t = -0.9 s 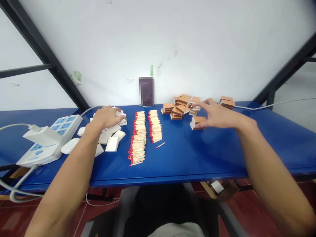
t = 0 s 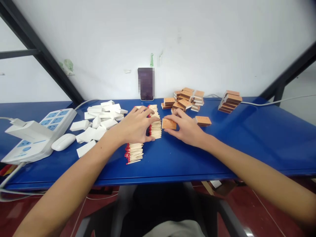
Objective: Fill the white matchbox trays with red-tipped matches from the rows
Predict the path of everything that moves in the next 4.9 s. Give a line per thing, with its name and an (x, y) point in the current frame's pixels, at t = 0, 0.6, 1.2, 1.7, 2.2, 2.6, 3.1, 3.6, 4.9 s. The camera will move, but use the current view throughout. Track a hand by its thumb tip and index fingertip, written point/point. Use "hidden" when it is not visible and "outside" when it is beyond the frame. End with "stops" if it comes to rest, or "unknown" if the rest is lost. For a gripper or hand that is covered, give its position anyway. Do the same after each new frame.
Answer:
orange matchbox sleeve: (169, 124) (167, 126) (163, 130) (164, 128) (161, 135) (165, 135) (178, 115) (189, 100) (189, 100)
white matchbox tray: hidden hidden (155, 131) (154, 128) (152, 135) (154, 137) (156, 138) (156, 128) hidden
orange matchbox sleeve: (203, 120) (203, 120) (203, 120) (203, 120) (203, 120) (203, 120) (203, 120) (203, 120) (172, 150)
left hand: (156, 139)/(159, 122) (161, 120)/(157, 120) (159, 123)/(162, 130) (159, 130)/(160, 125) (154, 142)/(159, 132) (152, 142)/(165, 123) (152, 144)/(165, 129) (152, 134)/(160, 125) (141, 108)/(143, 105)
right hand: (167, 130)/(165, 120) (165, 130)/(162, 120) (164, 133)/(158, 125) (165, 131)/(166, 126) (163, 142)/(162, 134) (167, 141)/(162, 131) (181, 122)/(177, 114) (199, 103)/(198, 104) (172, 161)/(163, 150)

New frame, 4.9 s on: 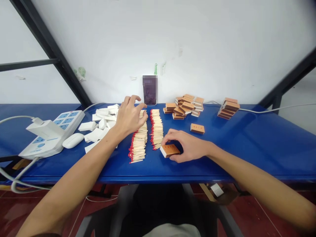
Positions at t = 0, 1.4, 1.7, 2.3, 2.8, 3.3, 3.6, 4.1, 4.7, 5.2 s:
orange matchbox sleeve: (171, 150) (167, 137) (166, 143) (176, 140) (179, 125) stops
white matchbox tray: (163, 151) (156, 136) (157, 144) (159, 143) (159, 140) (145, 113) (119, 109) hidden hidden hidden
orange matchbox sleeve: (197, 128) (197, 128) (197, 128) (197, 128) (188, 145) (179, 161) (177, 159) (166, 136) (167, 127) (168, 127)
left hand: (145, 111)/(146, 109) (159, 142)/(165, 133) (157, 149)/(161, 140) (155, 149)/(161, 142) (154, 147)/(161, 139) (144, 118)/(145, 112) (123, 111)/(116, 108) (138, 107)/(133, 111) (161, 119)/(153, 127) (162, 122)/(153, 127)
right hand: (172, 161)/(164, 150) (167, 145)/(166, 136) (167, 149)/(169, 144) (180, 146)/(178, 141) (190, 125)/(191, 117) (183, 167)/(169, 162) (180, 165)/(160, 156) (166, 144)/(163, 133) (168, 131)/(166, 123) (169, 130)/(166, 123)

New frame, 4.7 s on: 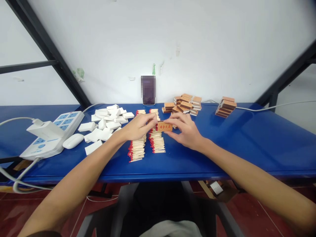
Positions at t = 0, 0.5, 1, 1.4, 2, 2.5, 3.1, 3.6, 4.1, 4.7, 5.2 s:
orange matchbox sleeve: (164, 126) (166, 126) (162, 141) (171, 144) (179, 121) stops
white matchbox tray: (157, 127) (158, 128) (153, 143) (159, 146) (160, 141) (144, 112) hidden hidden hidden hidden hidden
orange matchbox sleeve: hidden hidden hidden hidden hidden (226, 99) (225, 100) (212, 123) (194, 122) stops
orange matchbox sleeve: hidden hidden hidden hidden hidden hidden hidden (213, 128) (196, 126) stops
orange matchbox: hidden hidden hidden hidden hidden hidden hidden (213, 130) (196, 129) stops
orange matchbox: hidden hidden hidden hidden hidden hidden hidden (212, 133) (195, 131) stops
orange matchbox: hidden hidden hidden hidden hidden hidden hidden (211, 135) (195, 134) stops
red-tipped match: hidden hidden hidden hidden hidden (171, 158) (171, 158) (171, 158) (170, 157) (156, 158) (159, 159)
left hand: (159, 119)/(151, 126) (160, 121)/(152, 127) (153, 147)/(148, 142) (154, 150)/(151, 148) (152, 147)/(150, 142) (142, 119)/(141, 114) (145, 119)/(143, 112) (164, 171)/(171, 162) (165, 162)/(167, 161) (149, 160)/(149, 159) (154, 157)/(152, 160)
right hand: (166, 130)/(164, 123) (167, 129)/(165, 122) (167, 147)/(164, 140) (177, 150)/(170, 141) (184, 122)/(183, 119) (214, 106)/(232, 96) (214, 112)/(229, 101) (206, 133)/(209, 116) (192, 133)/(190, 117) stops

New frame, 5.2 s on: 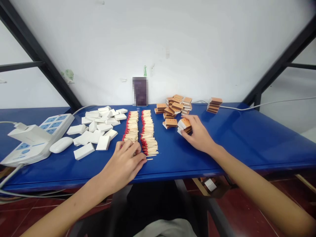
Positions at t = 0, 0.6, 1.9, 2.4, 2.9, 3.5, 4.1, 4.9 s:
orange matchbox sleeve: (186, 122) (186, 123) (148, 114) (148, 117) (148, 119) (153, 133) (159, 135) (170, 121)
white matchbox tray: hidden hidden hidden hidden (139, 123) (145, 135) (148, 137) (148, 129)
orange matchbox sleeve: (187, 126) (187, 127) (167, 141) stops
orange matchbox: (186, 129) (186, 130) (182, 122) stops
orange matchbox: (186, 132) (186, 132) (181, 127) stops
orange matchbox: (185, 134) (185, 134) hidden hidden hidden (179, 130) stops
left hand: (145, 158)/(143, 161) (150, 138)/(147, 142) (140, 110)/(139, 120) (145, 125)/(137, 124) (145, 127)/(137, 125) (146, 139)/(143, 135) (143, 141)/(141, 140) (142, 135)/(138, 134)
right hand: (183, 131)/(182, 118) (183, 130)/(181, 119) (144, 119)/(143, 109) (155, 125)/(161, 119) (154, 124)/(155, 119) (154, 139)/(148, 132) (159, 140)/(156, 134) (180, 118)/(177, 115)

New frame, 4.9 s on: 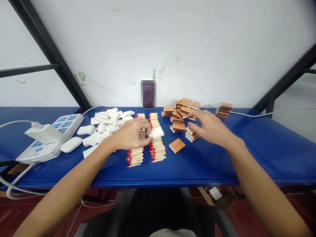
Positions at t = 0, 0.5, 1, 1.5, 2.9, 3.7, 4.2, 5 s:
white matchbox tray: (157, 133) (101, 138) hidden hidden hidden hidden hidden hidden
orange matchbox sleeve: (177, 145) (175, 146) (164, 121) (162, 125) (163, 132) (168, 134) (179, 117) hidden
white matchbox tray: hidden hidden hidden (155, 126) (153, 133) (156, 135) (155, 133) (119, 106)
left hand: (151, 138)/(146, 137) (109, 140)/(102, 140) (149, 112)/(142, 116) (158, 121)/(160, 125) (152, 136)/(157, 131) (151, 138)/(156, 133) (150, 136)/(156, 131) (121, 109)/(120, 103)
right hand: (189, 123)/(186, 119) (181, 153)/(170, 143) (163, 125)/(157, 118) (163, 127)/(156, 122) (166, 135)/(161, 129) (171, 137)/(166, 132) (181, 120)/(180, 117) (189, 129)/(188, 124)

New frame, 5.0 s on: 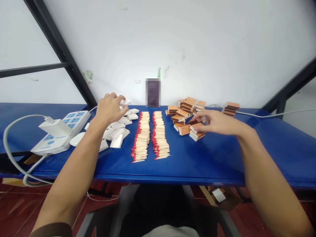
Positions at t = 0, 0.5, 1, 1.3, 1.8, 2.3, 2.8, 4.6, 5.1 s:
white matchbox tray: (124, 103) (117, 109) hidden hidden hidden hidden hidden hidden hidden
orange matchbox: (197, 128) (199, 129) (184, 115) (170, 122) (163, 121) (165, 118) (163, 123) hidden hidden
orange matchbox: (197, 134) (197, 134) (197, 134) (197, 134) (197, 134) hidden hidden (198, 131) (198, 125)
left hand: (127, 106)/(125, 101) (121, 114)/(119, 109) (119, 107)/(117, 105) (140, 112)/(141, 110) (160, 119)/(161, 122) (159, 117)/(159, 117) (159, 124)/(159, 123) (128, 110)/(127, 106) (135, 113)/(133, 109)
right hand: (194, 128)/(192, 123) (199, 135)/(195, 125) (183, 121)/(183, 112) (169, 125)/(166, 118) (167, 122)/(161, 118) (166, 122)/(164, 115) (164, 125)/(159, 124) (197, 136)/(197, 129) (199, 129)/(196, 123)

